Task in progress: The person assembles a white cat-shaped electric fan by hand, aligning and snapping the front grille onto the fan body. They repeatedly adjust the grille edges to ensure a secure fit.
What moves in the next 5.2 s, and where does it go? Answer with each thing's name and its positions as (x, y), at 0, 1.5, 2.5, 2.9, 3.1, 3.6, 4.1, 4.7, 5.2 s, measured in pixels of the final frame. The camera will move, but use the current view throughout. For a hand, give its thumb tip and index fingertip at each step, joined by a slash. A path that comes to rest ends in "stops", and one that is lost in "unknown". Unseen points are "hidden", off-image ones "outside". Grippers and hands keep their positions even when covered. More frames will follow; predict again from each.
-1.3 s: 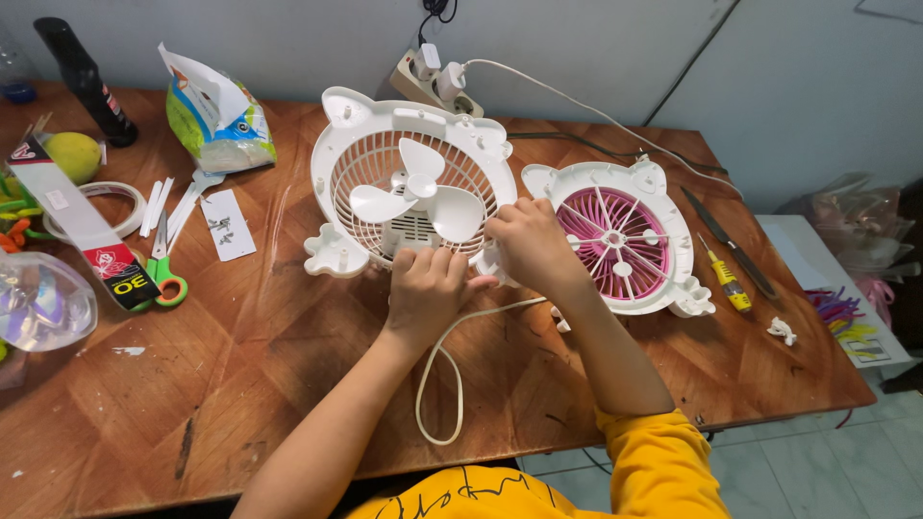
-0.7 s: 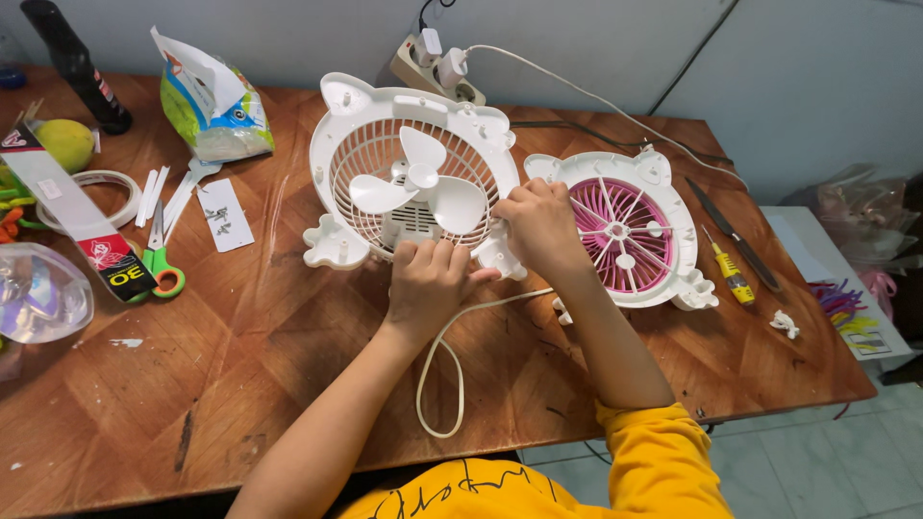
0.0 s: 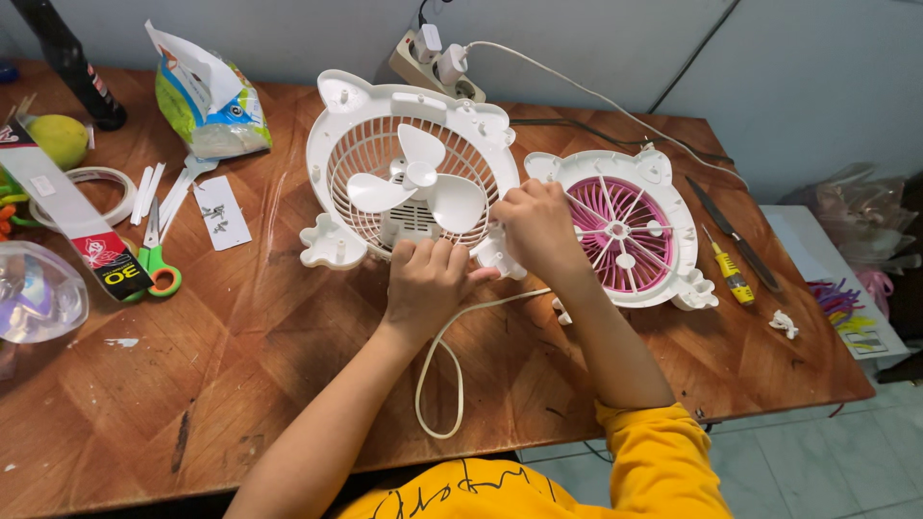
crumpled white tissue: (496, 231) (479, 251) (490, 233) (475, 244) (484, 240) (505, 208) (525, 176) (546, 169) (548, 160)
right hand: (506, 219)/(495, 219) (481, 259)/(474, 242) (496, 226)/(486, 218) (483, 245)/(473, 239) (493, 226)/(482, 223) (510, 208)/(496, 205) (540, 170)/(524, 160) (562, 167)/(546, 153) (569, 159)/(553, 146)

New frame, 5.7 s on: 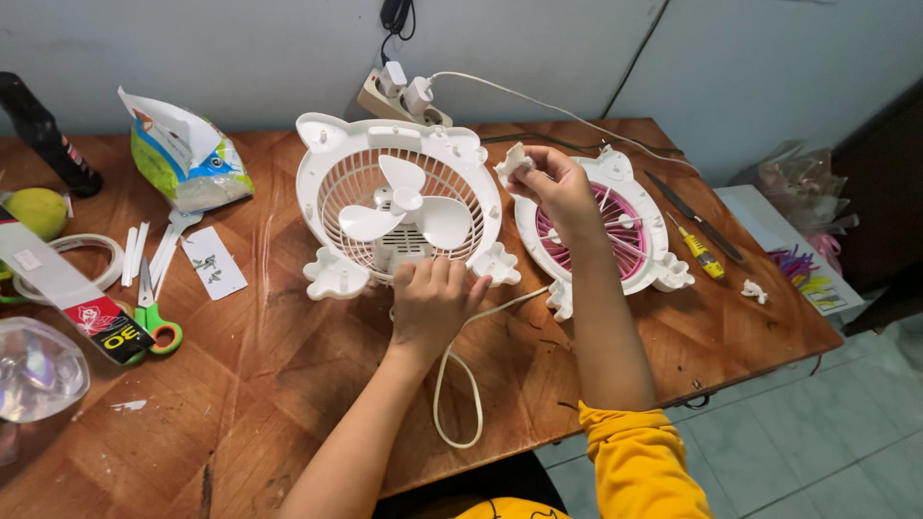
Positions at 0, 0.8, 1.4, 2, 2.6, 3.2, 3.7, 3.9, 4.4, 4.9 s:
crumpled white tissue: (513, 164) (481, 190) (481, 176) (482, 161) hidden hidden hidden hidden hidden (485, 173)
right hand: (523, 167)/(516, 152) (480, 185)/(483, 184) (491, 206)/(488, 206) (484, 166)/(489, 159) (492, 188)/(494, 184) (499, 203)/(502, 196) (480, 173)/(479, 168) (476, 183)/(477, 180) (490, 203)/(491, 199) (487, 173)/(487, 165)

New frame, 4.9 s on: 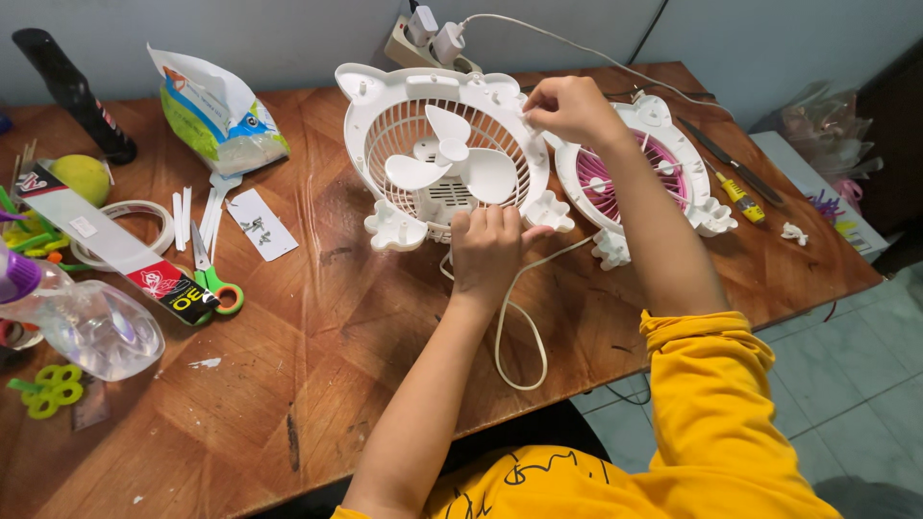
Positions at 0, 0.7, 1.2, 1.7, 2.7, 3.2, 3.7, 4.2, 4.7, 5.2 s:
crumpled white tissue: (525, 115) hidden hidden hidden (516, 120) (518, 136) (519, 154) (525, 140) (531, 126) (537, 111)
right hand: (528, 115)/(527, 107) (522, 145)/(522, 132) (524, 158)/(520, 151) (524, 119)/(523, 119) (515, 120)/(518, 113) (525, 142)/(526, 139) (521, 154)/(514, 149) (513, 129)/(516, 124) (528, 152)/(526, 145) (539, 113)/(537, 105)

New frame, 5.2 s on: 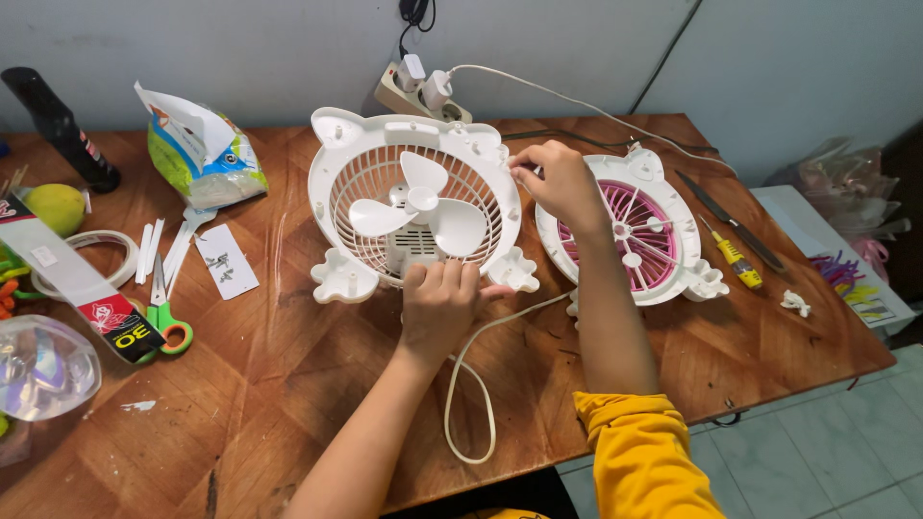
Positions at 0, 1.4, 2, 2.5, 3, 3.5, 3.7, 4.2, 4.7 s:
crumpled white tissue: (512, 169) (500, 183) (497, 184) (498, 185) (505, 182) (491, 166) (486, 164) (493, 185) (475, 153)
right hand: (513, 171)/(513, 162) (495, 179)/(495, 174) (494, 181)/(491, 172) (493, 180)/(492, 177) (501, 178)/(499, 169) (489, 166)/(487, 159) (485, 162)/(482, 157) (491, 189)/(483, 183) (473, 158)/(471, 153)

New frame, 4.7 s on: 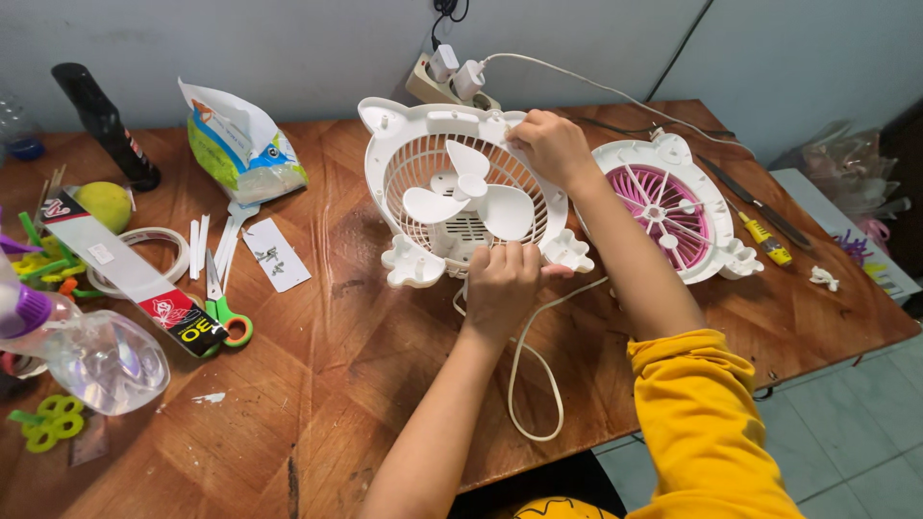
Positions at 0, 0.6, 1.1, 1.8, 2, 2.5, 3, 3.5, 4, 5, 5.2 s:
white cat-shaped fan body with blades: (464, 189) (464, 188) (464, 189) (464, 190) (466, 189) (469, 195) (471, 194) (476, 192) (486, 195) (481, 196) (479, 200)
crumpled white tissue: (515, 138) (521, 135) (507, 138) (545, 122) (544, 130) (563, 148) (581, 168) (589, 181) (596, 202) (598, 219) (596, 220)
left hand: (572, 268)/(523, 267) (572, 268)/(524, 268) (572, 266)/(523, 268) (576, 274)/(525, 271) (576, 270)/(521, 273) (550, 253)/(496, 267) (506, 237)/(471, 258) (483, 229)/(456, 253) (470, 231)/(449, 245) (528, 224)/(502, 227) (590, 247)/(549, 236)
right hand: (513, 143)/(511, 139) (523, 139)/(518, 134) (508, 147)/(508, 144) (551, 117)/(546, 113) (545, 122)/(540, 122) (565, 142)/(562, 142) (581, 164)/(578, 160) (591, 180)/(587, 176) (602, 201)/(602, 195) (607, 220)/(602, 217) (607, 220)/(601, 217)

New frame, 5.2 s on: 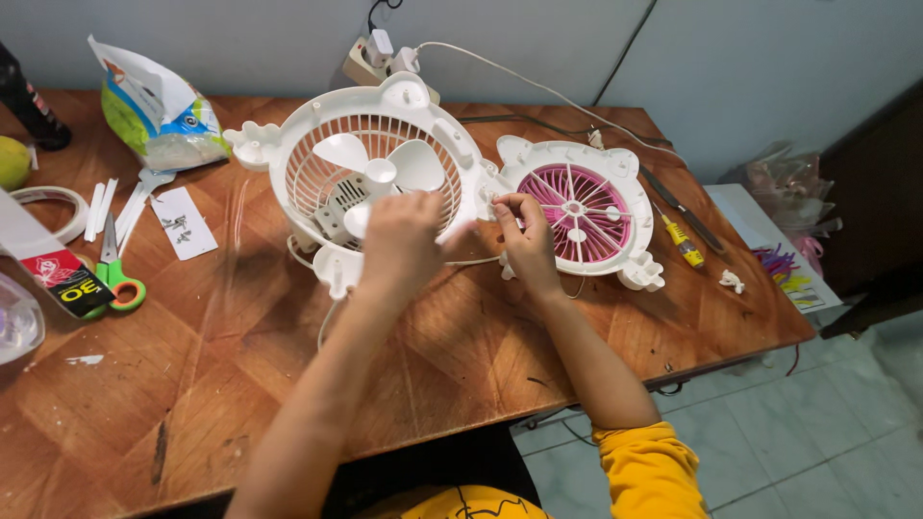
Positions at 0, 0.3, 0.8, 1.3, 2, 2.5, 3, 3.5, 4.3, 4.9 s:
crumpled white tissue: (490, 205) (496, 202) (499, 161) (472, 168) (475, 184) (480, 190) (493, 187) (502, 184) (491, 184) (503, 179)
left hand: (472, 226)/(434, 214) (490, 250)/(455, 229) (490, 252)/(456, 222) (489, 253)/(456, 224) (472, 233)/(455, 231) stops
right hand: (499, 206)/(496, 203) (503, 203)/(500, 200) (510, 155)/(505, 150) (471, 170)/(464, 155) (472, 181)/(465, 172) (482, 185)/(476, 184) (498, 183)/(494, 186) (505, 180)/(503, 176) (495, 190)/(487, 183) (511, 182)/(503, 178)

